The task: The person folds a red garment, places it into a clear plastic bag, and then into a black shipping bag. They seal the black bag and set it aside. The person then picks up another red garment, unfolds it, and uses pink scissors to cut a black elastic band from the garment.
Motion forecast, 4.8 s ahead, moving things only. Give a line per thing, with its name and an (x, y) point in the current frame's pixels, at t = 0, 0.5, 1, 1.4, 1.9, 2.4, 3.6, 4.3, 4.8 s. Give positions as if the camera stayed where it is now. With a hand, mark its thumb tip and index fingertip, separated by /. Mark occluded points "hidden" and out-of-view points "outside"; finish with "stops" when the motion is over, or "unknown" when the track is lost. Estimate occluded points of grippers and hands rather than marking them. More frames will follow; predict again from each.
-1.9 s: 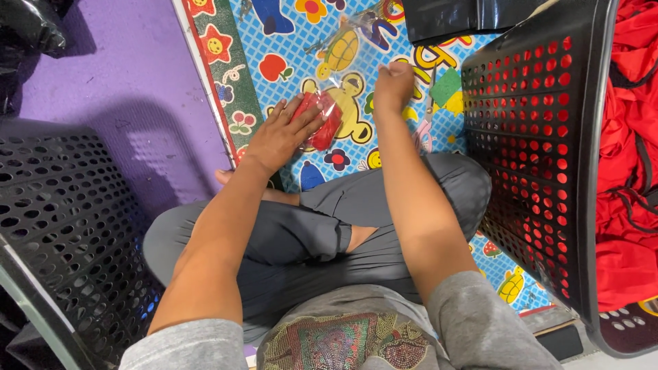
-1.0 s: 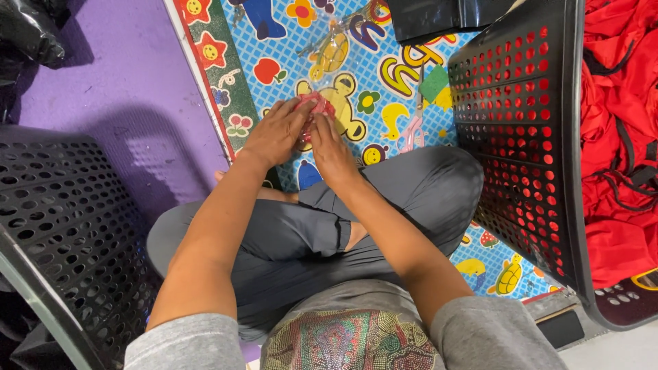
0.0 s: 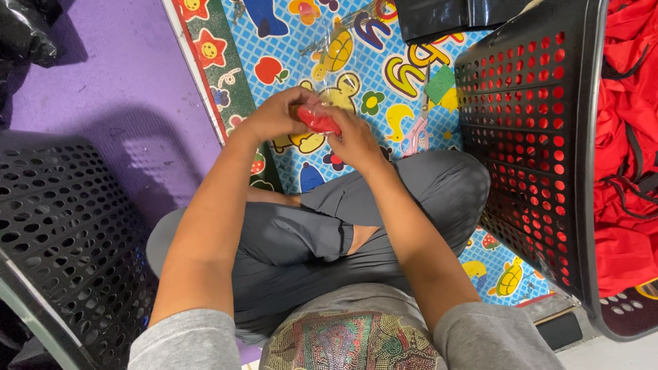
red garment in clear plastic bag: (319, 118) (304, 140) (300, 146) (300, 149) (299, 148) (301, 152) (297, 134) (295, 125) (290, 133)
left hand: (312, 133)/(316, 103) (309, 93)/(288, 78) (287, 99)/(296, 93) (274, 110)/(287, 104) (288, 102)/(297, 98) (291, 109)/(295, 110) (287, 94)/(295, 98) (292, 117)/(290, 97) (280, 113)/(282, 106)
right hand: (329, 134)/(321, 109) (326, 157)/(317, 151) (326, 158)/(310, 157) (329, 161)/(316, 160) (328, 162)/(307, 156) (327, 166)/(312, 164) (314, 133)/(303, 122) (303, 161)/(298, 115) (296, 148)/(293, 122)

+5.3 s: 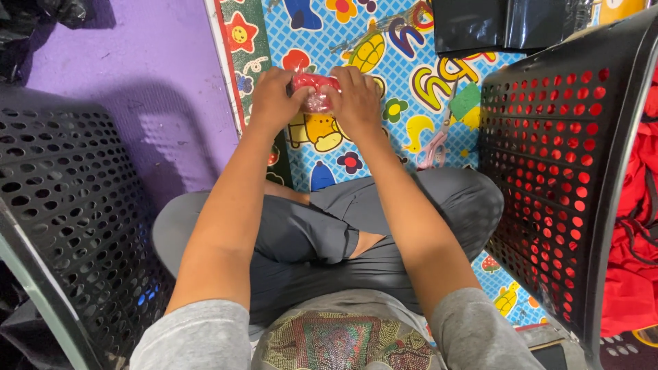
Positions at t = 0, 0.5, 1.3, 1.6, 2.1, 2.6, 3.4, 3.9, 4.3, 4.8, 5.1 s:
red garment in clear plastic bag: (316, 92) (317, 86) (327, 89) (326, 90) (333, 88) (339, 86) stops
black shipping bag: (479, 25) (479, 25) (479, 25) (479, 25) (479, 25) outside outside outside outside outside outside
left hand: (311, 87)/(300, 81) (316, 79)/(303, 64) (327, 102)/(330, 65) (324, 107)/(330, 66) (339, 108)/(330, 67) (347, 101)/(335, 66) stops
right hand: (326, 86)/(333, 73) (327, 93)/(331, 64) (315, 103)/(332, 64) (316, 100)/(332, 63) (393, 43)/(405, 27) (509, 25)/(509, 9) (520, 17)/(531, 0) outside (448, 9)/outside outside outside

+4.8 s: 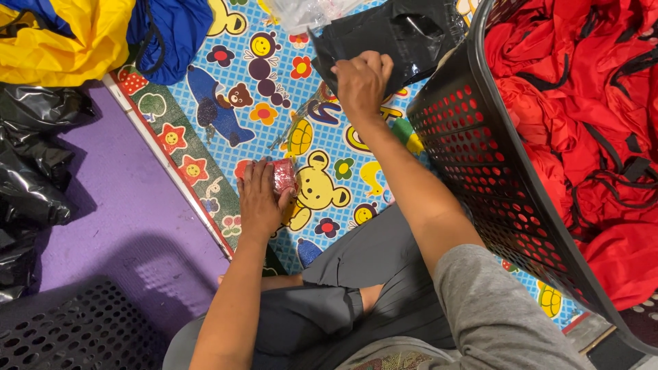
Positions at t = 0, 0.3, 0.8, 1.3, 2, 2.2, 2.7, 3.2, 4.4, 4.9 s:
red garment in clear plastic bag: (282, 176) (282, 175) (263, 171) (275, 178) (266, 178) (272, 187) (269, 210) (273, 202) (277, 194) (289, 186)
black shipping bag: (362, 49) (346, 62) (292, 108) (273, 126) (175, 154) (175, 154) (177, 166) (187, 165) (217, 176) (229, 176)
left hand: (290, 188)/(271, 165) (291, 187)/(272, 163) (289, 173)/(241, 144) (240, 162)/(238, 156) (145, 192)/(108, 196) (215, 170)/(202, 161) (223, 183)/(214, 181) (225, 187)/(223, 187) (256, 200)/(244, 216) (273, 190)/(272, 194)
right hand: (334, 62)/(338, 70) (313, 74)/(317, 77) (251, 132)/(261, 130) (335, 93)/(345, 76) (267, 172)/(263, 146) (270, 190)/(270, 164) (272, 226)/(275, 201) (270, 215)/(279, 192) (268, 188)/(274, 180) (281, 180)/(283, 177)

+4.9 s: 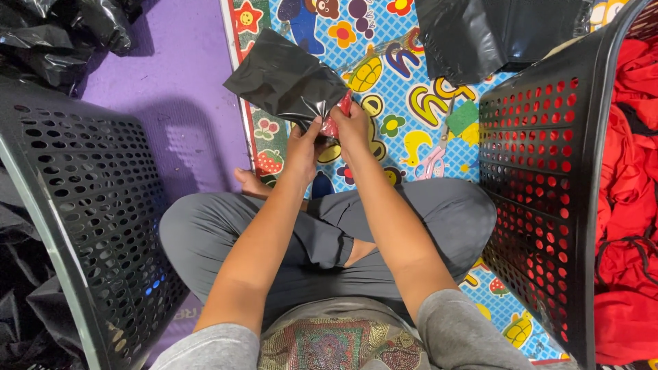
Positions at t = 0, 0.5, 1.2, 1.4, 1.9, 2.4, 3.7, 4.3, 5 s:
black shipping bag: (286, 80) (285, 82) (290, 78) (289, 84) (304, 90) (318, 97) (307, 101) (328, 79) (339, 74)
left hand: (321, 113)/(316, 118) (322, 109)/(311, 105) (319, 108)/(308, 109) (307, 101)/(294, 101) (305, 99)/(292, 95) (315, 103)/(299, 97) (273, 99)/(259, 88) (307, 97)/(297, 108) (322, 111)/(327, 93)
right hand: (331, 108)/(333, 106) (329, 104)/(331, 96) (331, 117)/(333, 107) (321, 115)/(330, 106) (322, 111)/(326, 102) (327, 107)/(326, 100) (355, 105)/(363, 81) (319, 116)/(344, 102) (330, 154)/(332, 112)

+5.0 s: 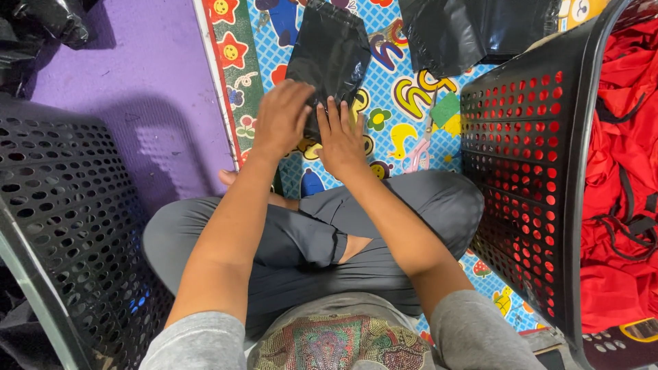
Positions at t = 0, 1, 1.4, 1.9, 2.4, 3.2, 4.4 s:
black shipping bag: (327, 68) (311, 82) (307, 84) (308, 84) (309, 86) (314, 89) (314, 96)
left hand: (310, 106)/(315, 88) (297, 148)/(298, 120) (301, 125)/(300, 116) (298, 93)/(275, 85) (289, 90)/(268, 73) (311, 138)/(319, 101) (298, 129)/(308, 103)
right hand: (319, 150)/(320, 107) (326, 142)/(322, 116) (327, 131)/(328, 112) (325, 101)/(346, 86) (312, 132)/(317, 102) (346, 103)/(342, 72) (320, 134)/(324, 110)

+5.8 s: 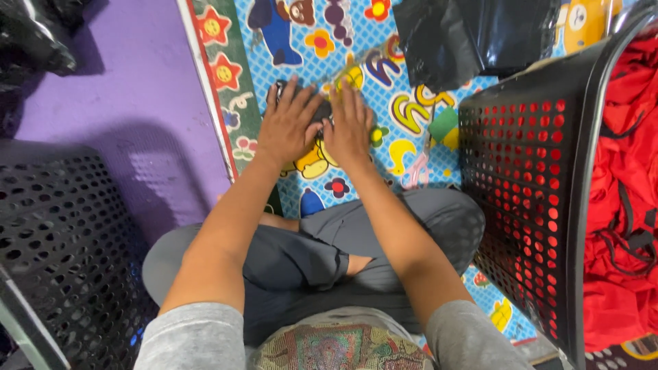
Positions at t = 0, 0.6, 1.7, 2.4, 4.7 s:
black shipping bag: (317, 108) (296, 100) (294, 111) (281, 112) hidden
left hand: (324, 124)/(323, 93) (316, 120)/(316, 91) (267, 109)/(233, 82) (295, 125)/(270, 101) unknown
right hand: (324, 121)/(331, 86) (296, 117)/(307, 80) (307, 120)/(315, 97) (296, 115)/(300, 118) (310, 122)/(321, 95)

